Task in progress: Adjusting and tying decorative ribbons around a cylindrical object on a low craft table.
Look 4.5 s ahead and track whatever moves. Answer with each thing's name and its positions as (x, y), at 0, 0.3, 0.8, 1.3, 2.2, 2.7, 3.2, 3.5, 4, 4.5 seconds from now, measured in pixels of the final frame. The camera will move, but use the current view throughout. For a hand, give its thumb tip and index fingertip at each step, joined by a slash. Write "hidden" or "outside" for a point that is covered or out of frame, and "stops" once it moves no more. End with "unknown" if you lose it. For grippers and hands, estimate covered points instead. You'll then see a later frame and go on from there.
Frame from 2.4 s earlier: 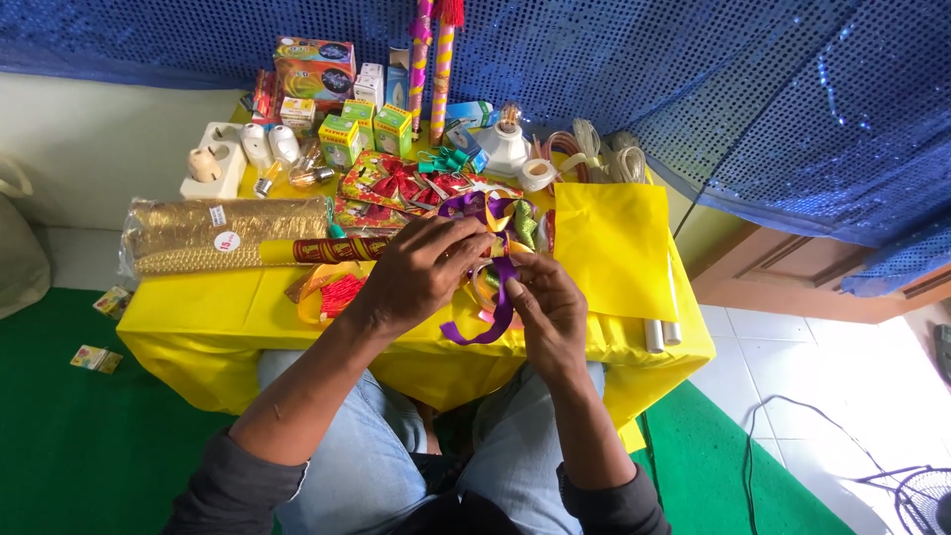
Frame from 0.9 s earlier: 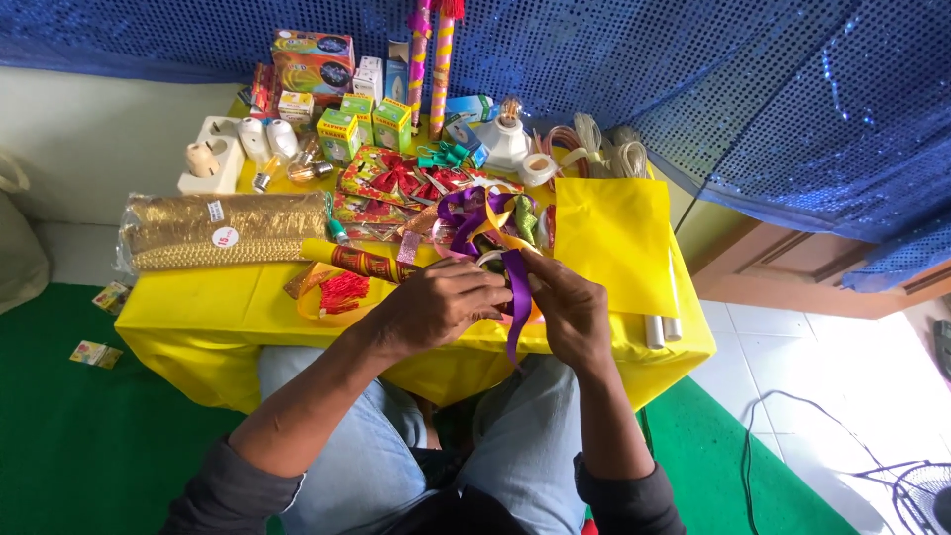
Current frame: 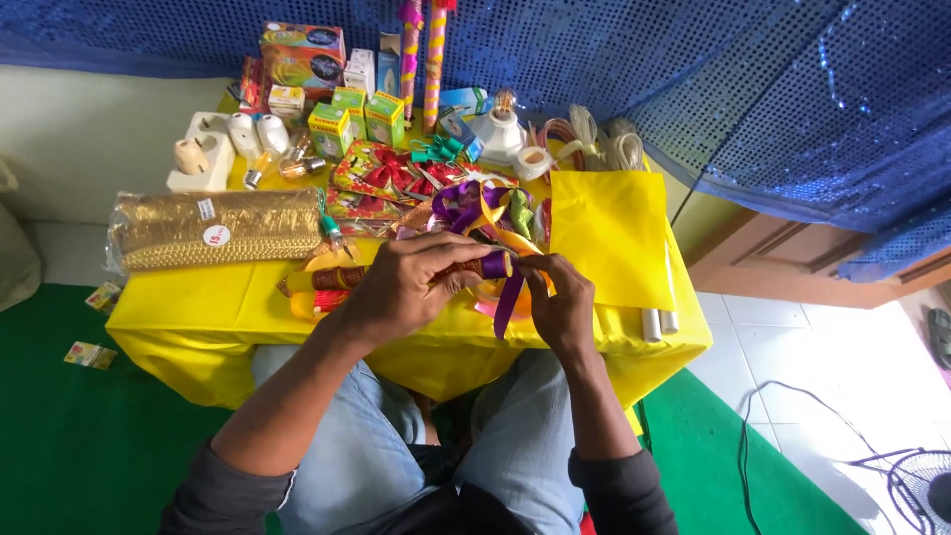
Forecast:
red and gold tube with yellow tip: (398, 273) (390, 269) (379, 246) (381, 246) (401, 259) (396, 253) (400, 266) (406, 260) (409, 226) (404, 212)
purple satin ribbon: (505, 273) (499, 261) (476, 255) (479, 266) (491, 274) (490, 267) (488, 279) (489, 278) (487, 277) (480, 278)
left hand: (480, 280)/(490, 253) (476, 262)/(488, 235) (452, 234)/(462, 211) (461, 242)/(470, 222) (479, 281)/(479, 263) (469, 263)/(475, 253) (473, 271)/(480, 260) (471, 272)/(489, 253) (467, 273)/(459, 259) (457, 238)/(451, 223)
right hand: (526, 268)/(516, 260) (518, 272)/(509, 267) (501, 289)/(491, 289) (496, 308)/(483, 304) (499, 312)/(490, 306) (506, 258)/(512, 239) (487, 263)/(487, 249) (494, 260)/(496, 253) (519, 250)/(513, 249) (507, 258)/(500, 258)

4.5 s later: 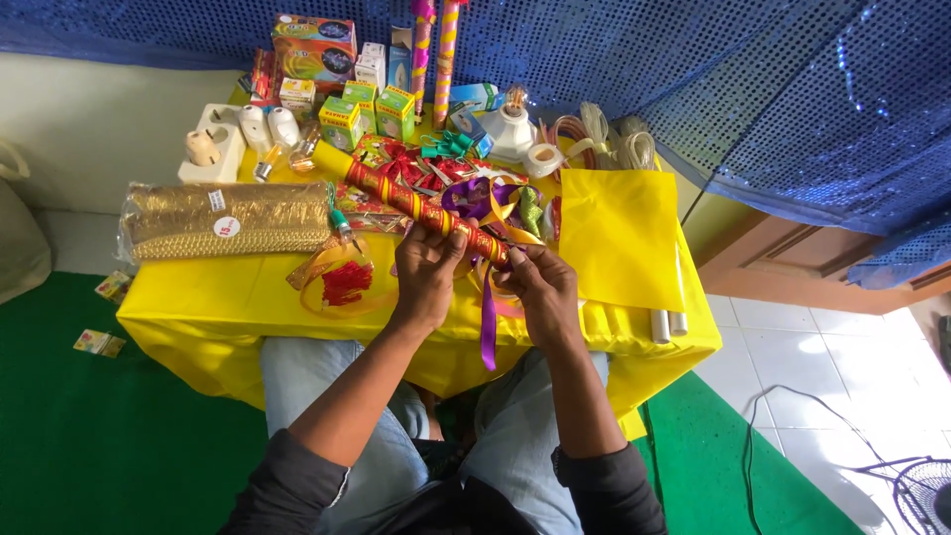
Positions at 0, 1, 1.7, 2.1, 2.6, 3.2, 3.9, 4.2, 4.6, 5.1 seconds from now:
red and gold tube with yellow tip: (413, 205) (408, 182) (369, 200) (382, 199) (375, 190) stops
purple satin ribbon: (487, 273) (466, 253) (454, 242) stops
left hand: (466, 232)/(460, 217) (473, 230)/(455, 193) (453, 225)/(428, 190) (464, 226)/(443, 197) (451, 221)/(422, 196) (445, 226)/(418, 204) (455, 225)/(429, 199) (455, 226)/(422, 200) (462, 227)/(425, 195) (452, 224)/(411, 191)
right hand: (515, 254)/(508, 254) (490, 228)/(481, 233) (470, 225)/(466, 218) (475, 224)/(469, 223) (474, 209)/(465, 233) (463, 232)/(470, 216) (465, 233)/(468, 216) (467, 231)/(467, 217) (466, 237)/(470, 217) (460, 246)/(474, 213)

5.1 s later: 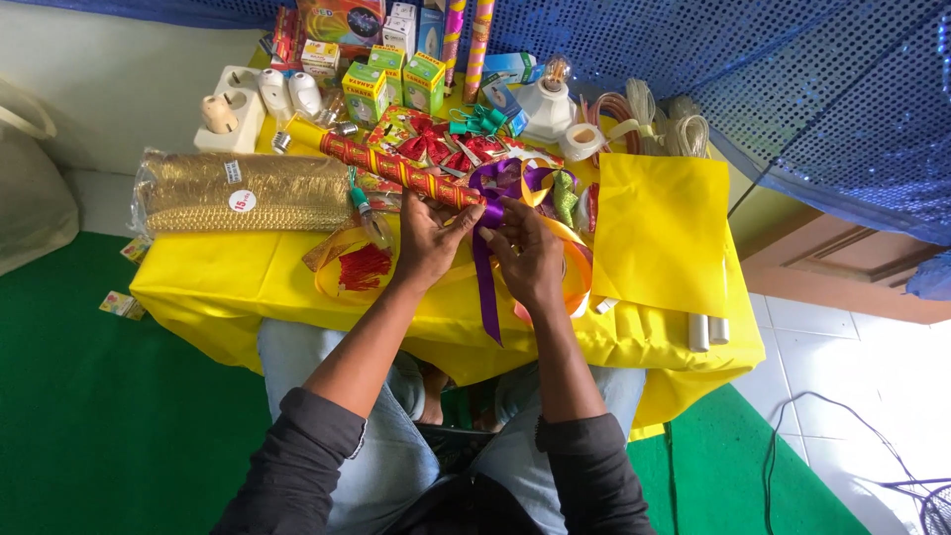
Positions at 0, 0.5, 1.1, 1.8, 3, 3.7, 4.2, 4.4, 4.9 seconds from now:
red and gold tube with yellow tip: (394, 169) (397, 171) (396, 163) (380, 164) (371, 174) (374, 168) stops
orange satin ribbon: (576, 253) (576, 253) (576, 253) (576, 253) (576, 253) (557, 248) (558, 246) (557, 246) (577, 256)
left hand: (481, 210)/(439, 172) (460, 192)/(431, 174) (465, 192)/(434, 171) (471, 200)/(435, 172) (447, 198)/(411, 180) (469, 203)/(418, 172) (477, 207)/(435, 174) (479, 208)/(440, 177) (466, 196)/(429, 167)
right hand: (489, 235)/(505, 199) (482, 235)/(495, 205) (486, 231)/(491, 210) (486, 220)/(489, 216) (456, 259)/(467, 255) (512, 209)/(505, 207) (510, 183)/(513, 180) (507, 181)/(507, 179) (462, 232)/(474, 220)

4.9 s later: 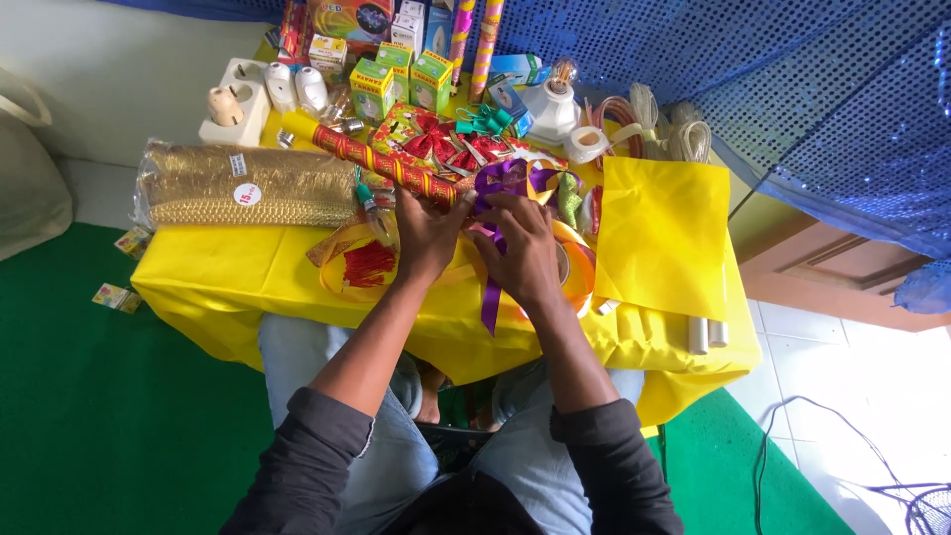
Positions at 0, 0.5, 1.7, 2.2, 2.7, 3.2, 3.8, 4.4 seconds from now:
red and gold tube with yellow tip: (380, 162) (385, 160) (379, 162) (385, 162) (388, 161) (397, 161) (399, 164) (408, 159)
left hand: (470, 194)/(434, 164) (477, 204)/(444, 175) (466, 194)/(436, 178) (473, 201)/(443, 181) (481, 204)/(448, 182) (486, 212)/(455, 183) stops
right hand: (467, 230)/(479, 218) (481, 215)/(491, 211) (495, 221)/(494, 205) (500, 219)/(494, 208) (500, 225)/(500, 213) (498, 224)/(500, 214) (496, 221)/(499, 214) (503, 217)/(504, 219)

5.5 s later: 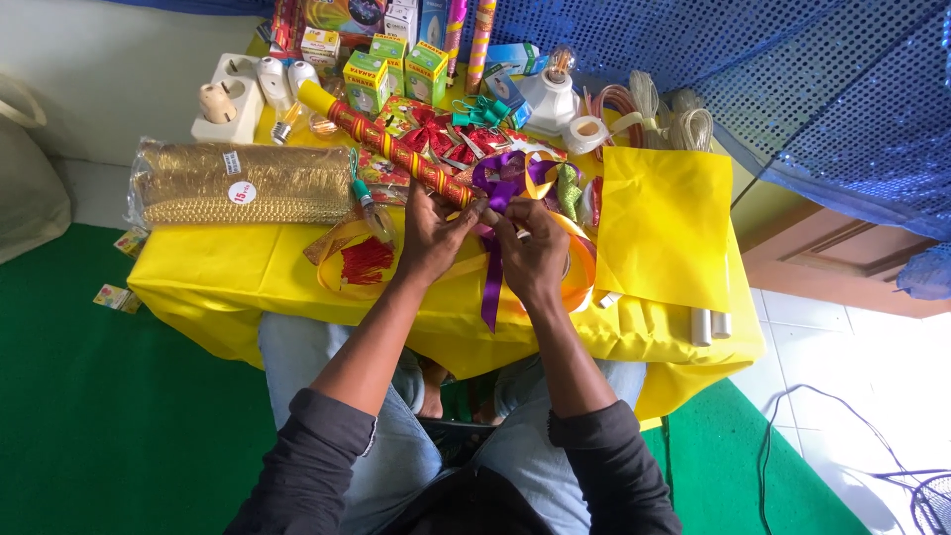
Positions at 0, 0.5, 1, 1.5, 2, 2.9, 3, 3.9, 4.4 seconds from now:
right hand: (490, 213)/(501, 219) (506, 209)/(512, 217) (503, 209)/(510, 218) (503, 206)/(527, 194) (521, 208)/(522, 206) (486, 222)/(493, 207) (484, 222)/(491, 205) (483, 230)/(494, 206) (472, 228)/(493, 185)

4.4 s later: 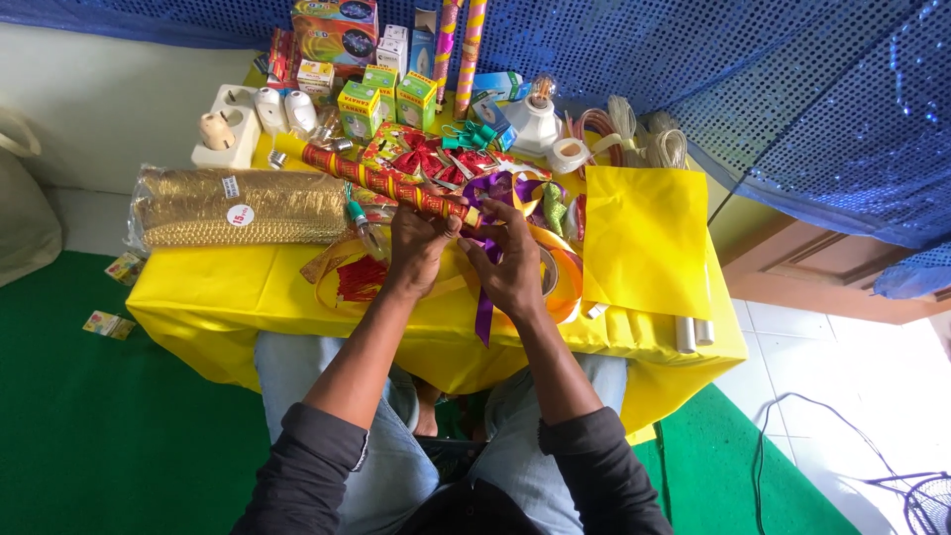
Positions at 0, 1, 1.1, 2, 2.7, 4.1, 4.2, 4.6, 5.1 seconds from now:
red and gold tube with yellow tip: (377, 178) (367, 188) (367, 188) (349, 195) (347, 196) (354, 192) (350, 189) (343, 152) (388, 175)
purple satin ribbon: (487, 241) (473, 240) (473, 239) (470, 248) (482, 253) (511, 232) (508, 246) (501, 214) (501, 214)
left hand: (462, 215)/(442, 192) (451, 200)/(430, 181) (446, 199)/(424, 180) (440, 200)/(417, 186) (442, 195)/(416, 182) (456, 202)/(440, 189) (455, 199)/(442, 190) (456, 157)/(426, 145) (501, 203)/(474, 182)
right hand: (464, 243)/(483, 201) (458, 250)/(462, 246) (459, 256)/(468, 251) (457, 269)/(456, 255) (484, 283)/(474, 274) (568, 273)/(538, 248) (562, 279)/(537, 269) (504, 245)/(508, 229) (497, 232)/(503, 210)

